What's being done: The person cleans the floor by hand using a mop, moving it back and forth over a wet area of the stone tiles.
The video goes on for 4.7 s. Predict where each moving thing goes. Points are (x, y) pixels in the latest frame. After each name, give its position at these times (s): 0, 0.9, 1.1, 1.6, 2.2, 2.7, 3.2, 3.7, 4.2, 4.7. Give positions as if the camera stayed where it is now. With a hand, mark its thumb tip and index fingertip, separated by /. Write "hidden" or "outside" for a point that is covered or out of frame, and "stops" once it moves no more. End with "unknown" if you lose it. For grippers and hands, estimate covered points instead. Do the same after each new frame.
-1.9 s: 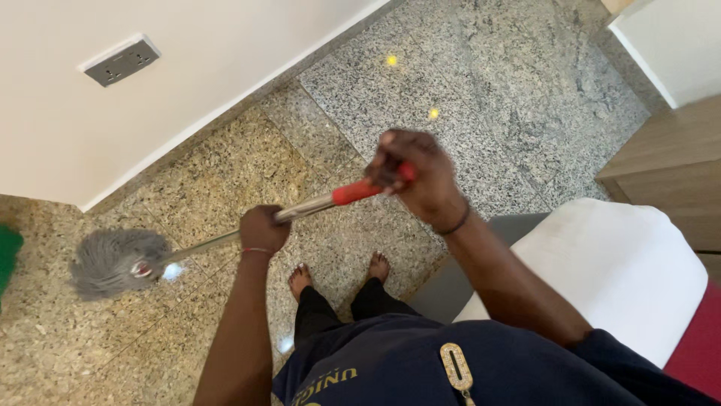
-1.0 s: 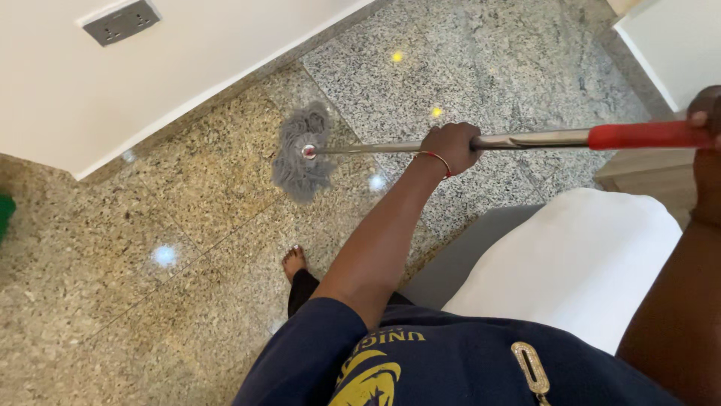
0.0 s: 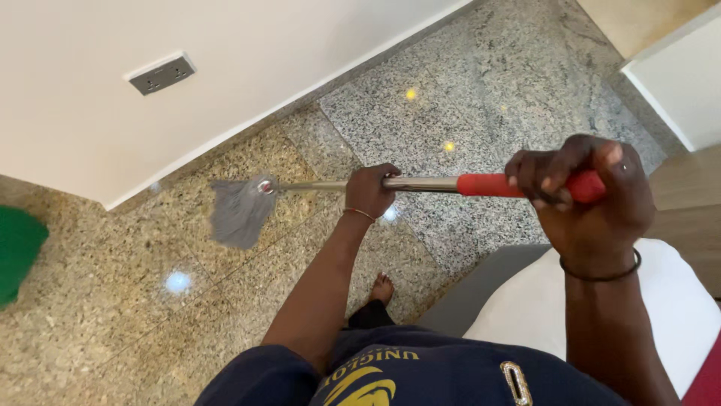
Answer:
grey string mop with red-grip metal handle: (403, 184) (444, 135) (408, 134) (463, 119) (543, 37) (556, 59) (425, 105) (457, 91) (543, 105) (476, 122)
left hand: (394, 183)/(398, 177) (427, 154)/(423, 151) (390, 153)/(386, 149) (430, 151)/(430, 149) (511, 70)/(511, 64) (530, 90)/(527, 91) (408, 131)/(405, 126) (434, 123)/(433, 123) (528, 135)/(521, 135) (462, 147)/(454, 145)
right hand: (616, 148)/(555, 198) (656, 34)/(589, 66) (576, 62)/(524, 59) (654, 31)/(597, 42) (679, 1)/(647, 21) outside (560, 18)/(545, 33) outside/(588, 33) outside/(708, 92) (657, 65)/(633, 78)

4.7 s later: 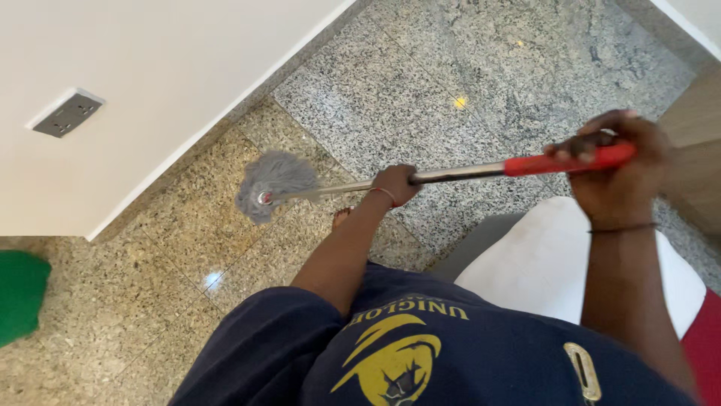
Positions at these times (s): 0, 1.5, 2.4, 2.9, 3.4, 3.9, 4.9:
grey string mop with red-grip metal handle: (426, 177) (608, 187) (482, 260) (599, 393) (525, 367) (354, 280) (498, 372)
left hand: (422, 187)/(414, 184) (568, 189)/(560, 187) (445, 241)/(443, 237) (557, 353)/(552, 351) (512, 365)/(509, 360) (350, 260)/(349, 259) (488, 348)/(494, 339)
right hand: (633, 121)/(601, 142) outside (684, 330)/(659, 336) outside unknown

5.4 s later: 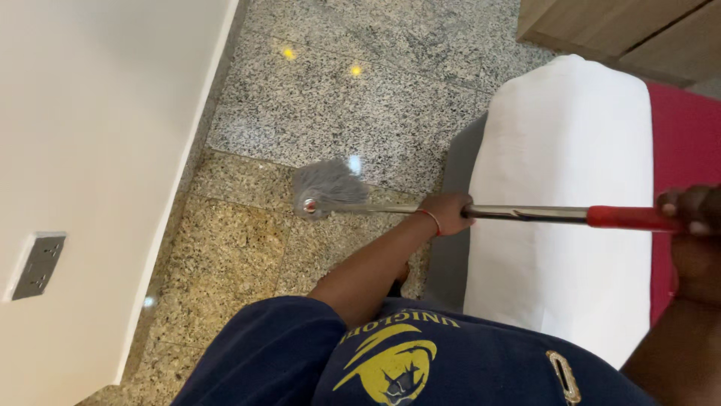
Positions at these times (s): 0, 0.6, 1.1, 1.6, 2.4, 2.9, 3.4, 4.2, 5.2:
grey string mop with red-grip metal handle: (479, 211) (320, 214) (358, 78) outside outside outside outside (302, 73) (386, 71)
left hand: (473, 222)/(463, 219) (324, 219)/(322, 219) (361, 105)/(358, 102) outside outside outside outside outside (332, 51)/(344, 54)
right hand: outside/(699, 220) (427, 119)/(421, 146) outside/(440, 26) outside (297, 14)/(299, 9) (326, 9)/(329, 6) (396, 37)/(398, 34) (276, 123)/(286, 124) (388, 91)/(391, 85)

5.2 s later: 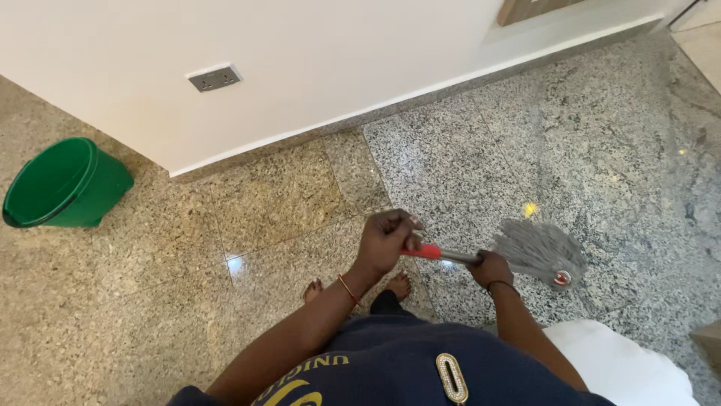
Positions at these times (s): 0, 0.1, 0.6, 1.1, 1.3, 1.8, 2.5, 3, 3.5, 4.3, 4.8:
grey string mop with red-grip metal handle: (464, 259) (466, 270) (362, 214) (334, 182) (312, 188) (457, 209) (453, 139) (348, 104) (321, 135) (416, 173) (388, 118)
left hand: (415, 216)/(421, 226) (418, 222)/(424, 235) (308, 168)/(325, 178) (278, 156)/(289, 166) (213, 82)/(230, 95) (405, 153)/(415, 160) (432, 42)/(432, 57) (326, 76)/(336, 86) (152, 3)/(184, 21) (374, 78)/(384, 100) (417, 46)/(416, 60)
right hand: (466, 264)/(475, 263) (467, 272)/(474, 272) (369, 211)/(375, 210) (304, 199)/(311, 199) (321, 202)/(332, 199) (459, 221)/(465, 214) (401, 143)/(407, 143) (318, 142)/(321, 143) (327, 160)/(339, 163) (422, 188)/(429, 187) (358, 135)/(362, 134)

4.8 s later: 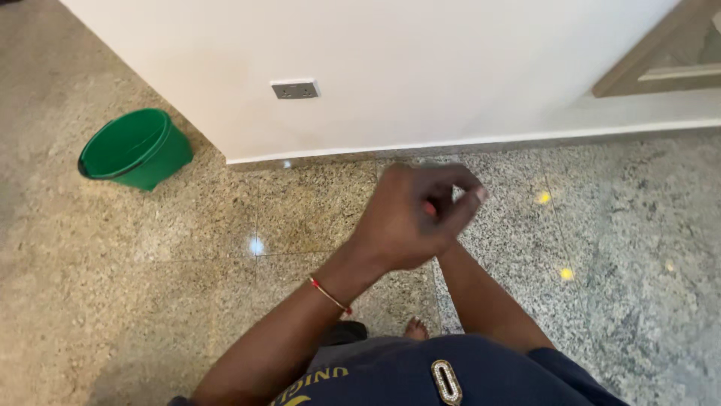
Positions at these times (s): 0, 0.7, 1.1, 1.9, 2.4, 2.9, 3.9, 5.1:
grey string mop with red-grip metal handle: (430, 209) (475, 220) (533, 272) (406, 150) (442, 205) (555, 276) (443, 201) (511, 238)
left hand: (483, 192)/(477, 198) (438, 119)/(448, 123) (524, 200)/(529, 207) (480, 104)/(479, 117) (384, 106)/(394, 115) (549, 218)/(552, 225) (551, 89)/(553, 85) (503, 144)/(506, 160)
right hand: (396, 200)/(400, 198) (462, 241)/(476, 246) (516, 281)/(524, 284) (391, 182)/(398, 184) (434, 226)/(443, 228) (538, 281)/(546, 282) (422, 170)/(429, 159) (496, 245)/(507, 254)

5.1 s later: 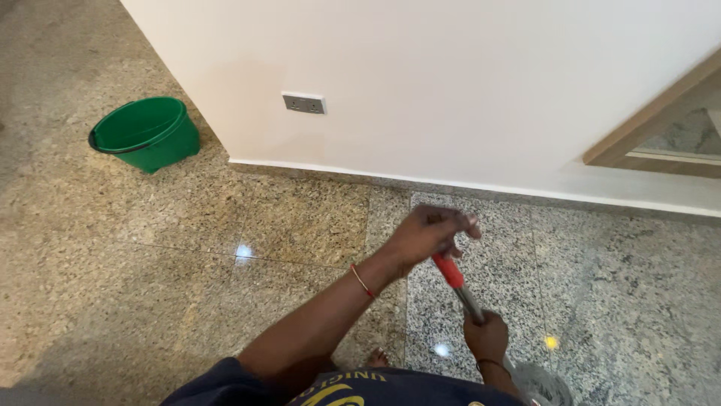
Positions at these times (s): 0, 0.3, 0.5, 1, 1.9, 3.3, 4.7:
grey string mop with red-grip metal handle: (473, 310) (422, 304) (376, 219) (355, 209) (471, 312) (396, 263) (334, 211)
left hand: (472, 221)/(474, 236) (514, 199)/(492, 213) (510, 267)/(497, 267) (358, 85)/(369, 109) (471, 226)/(467, 247) (327, 161)/(345, 177) (245, 90)/(270, 118)
right hand: (463, 308)/(472, 319) (412, 231)/(415, 250) (392, 216)/(396, 229) (347, 222)/(363, 226) (455, 317)/(467, 333) (398, 284)/(411, 286) (330, 224)/(346, 229)

